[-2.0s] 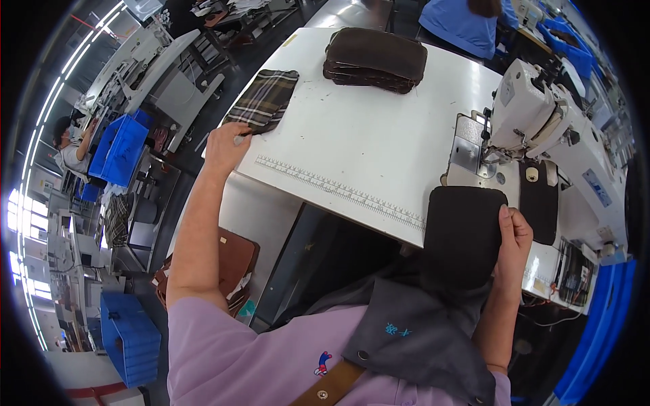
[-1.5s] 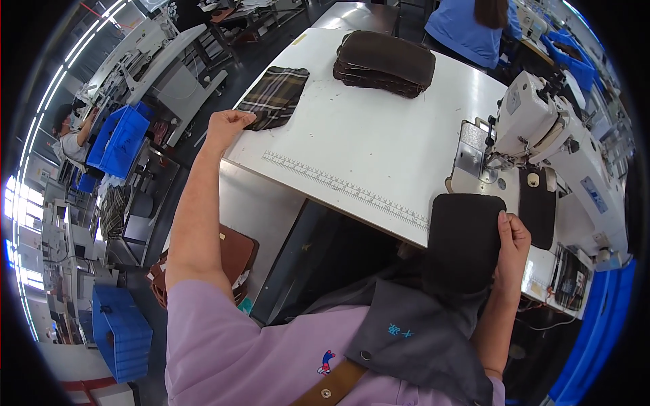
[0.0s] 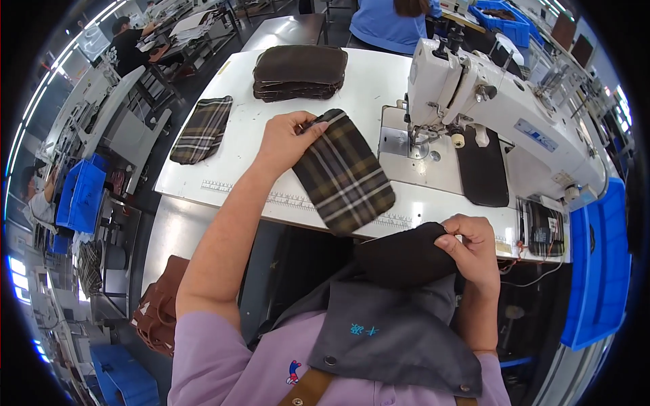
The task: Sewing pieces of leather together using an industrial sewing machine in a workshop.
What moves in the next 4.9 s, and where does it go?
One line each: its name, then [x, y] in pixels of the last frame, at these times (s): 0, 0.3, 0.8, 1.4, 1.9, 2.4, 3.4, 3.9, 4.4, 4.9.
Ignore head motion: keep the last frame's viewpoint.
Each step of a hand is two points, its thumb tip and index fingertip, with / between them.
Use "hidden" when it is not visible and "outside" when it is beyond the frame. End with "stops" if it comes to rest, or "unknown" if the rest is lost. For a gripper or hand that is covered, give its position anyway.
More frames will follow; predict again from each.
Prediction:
dark brown leather panel: [406, 256] [380, 224] [385, 223] [387, 223] [387, 221] [385, 222] [367, 201] [371, 189] [370, 184] [377, 166]
plaid fabric lining piece: [342, 172] [388, 176] hidden hidden hidden hidden hidden hidden hidden hidden
left hand: [322, 131]/[315, 130] [371, 184]/[375, 175] [376, 192]/[378, 188] [381, 194]/[378, 189] [378, 189]/[376, 186] [381, 190]/[378, 185] [388, 146]/[386, 141] [398, 139]/[398, 130] [394, 135]/[394, 126] [379, 225]/[386, 211]
right hand: [432, 238]/[439, 236] [402, 202]/[419, 200] [396, 206]/[413, 209] [393, 209]/[413, 210] [392, 203]/[419, 201] [390, 203]/[417, 200] [405, 178]/[397, 168] [412, 175]/[404, 162] [411, 171]/[403, 159] [418, 202]/[417, 193]

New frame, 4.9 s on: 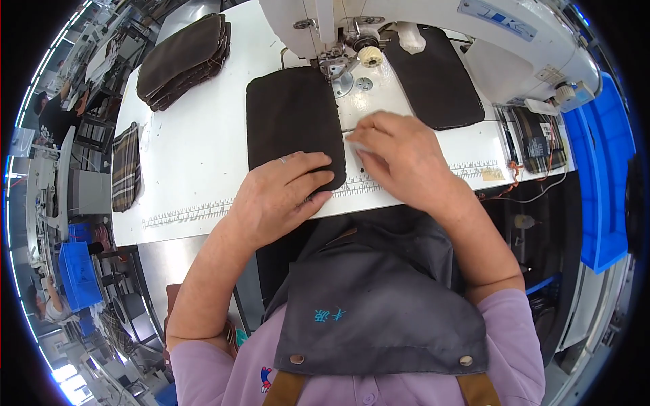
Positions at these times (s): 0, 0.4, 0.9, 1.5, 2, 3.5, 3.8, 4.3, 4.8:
dark brown leather panel: [295, 127] [296, 128] [297, 127] [297, 128] [294, 128] [283, 71] [276, 71] [262, 111] [272, 121]
left hand: [323, 195]/[324, 177] [319, 186]/[325, 179] [322, 189]/[332, 180] [329, 191]/[331, 183] [312, 192]/[320, 182] [317, 114]/[326, 105] [318, 102]/[325, 89] [320, 109]/[321, 95] [319, 153]/[334, 113]
right hand: [363, 152]/[356, 141] [360, 201]/[352, 185] [353, 212]/[345, 192] [354, 193]/[358, 177] [351, 181]/[351, 175] [348, 112]/[343, 106] [348, 109]/[340, 96] [349, 114]/[343, 104] [350, 147]/[349, 138]

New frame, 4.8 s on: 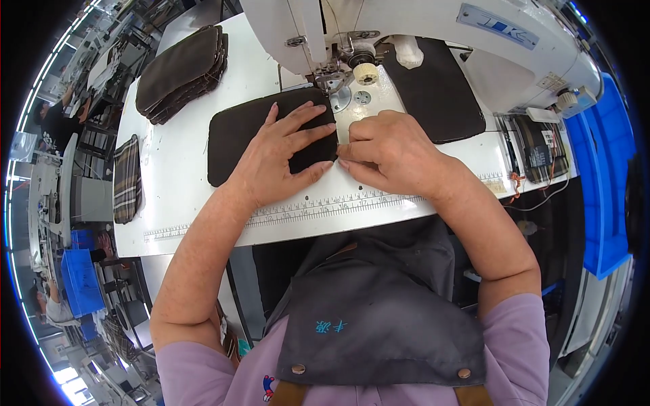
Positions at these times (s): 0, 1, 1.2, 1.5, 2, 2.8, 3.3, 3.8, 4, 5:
dark brown leather panel: [270, 136] [268, 120] [266, 107] [261, 103] [278, 150] [301, 157] [297, 145] [294, 143] [296, 142] [299, 151]
left hand: [318, 167]/[332, 127] [316, 153]/[329, 141] [312, 136]/[327, 125] [310, 118]/[324, 105] [319, 120]/[319, 102] [314, 129]/[309, 107] [326, 199]/[332, 182] [307, 186]/[330, 153] [305, 188]/[327, 157] [330, 214]/[339, 199]
right hand: [348, 162]/[347, 152] [353, 147]/[349, 141] [353, 138]/[343, 125] [345, 131]/[340, 111] [346, 131]/[344, 114] [347, 157]/[348, 140] [359, 184]/[358, 171] [351, 195]/[348, 169] [350, 197]/[348, 171] [364, 230]/[354, 214]

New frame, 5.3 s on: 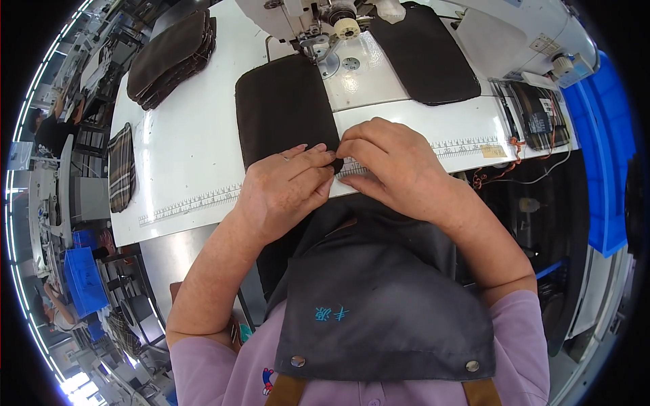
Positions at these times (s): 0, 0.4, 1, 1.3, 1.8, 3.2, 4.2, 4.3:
dark brown leather panel: [286, 117] [284, 115] [277, 85] [272, 65] [256, 63] [258, 100] [255, 83] [255, 83]
left hand: [325, 177]/[329, 171] [318, 167]/[329, 131] [315, 140]/[322, 127] [310, 111]/[316, 100] [309, 87]/[312, 74] [305, 98]/[313, 74] [301, 106]/[313, 93] [301, 103]/[313, 90]
right hand: [349, 176]/[350, 163] [354, 175]/[351, 167] [345, 133]/[344, 123] [338, 106]/[334, 98] [335, 93]/[330, 75] [342, 119]/[336, 111] [339, 101]/[334, 91] [339, 100]/[333, 88]

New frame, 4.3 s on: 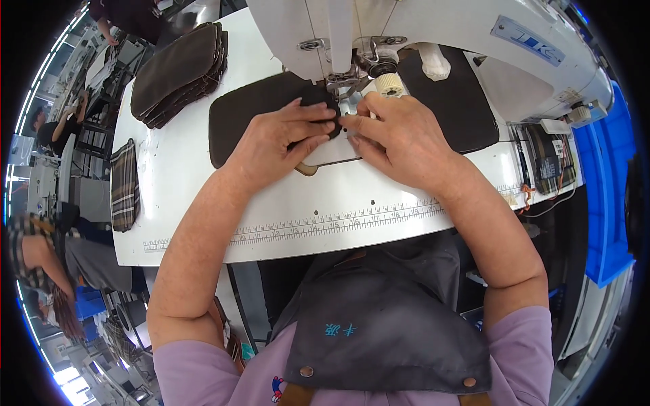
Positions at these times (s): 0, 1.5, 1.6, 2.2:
dark brown leather panel: [270, 115] [299, 141] [298, 140] [232, 225]
left hand: [317, 139]/[331, 127] [347, 125]/[321, 84] [349, 126]/[323, 85] [246, 259]/[266, 233]
right hand: [358, 141]/[352, 127] [362, 135]/[354, 112] [364, 135]/[356, 113] [370, 133]/[361, 110]

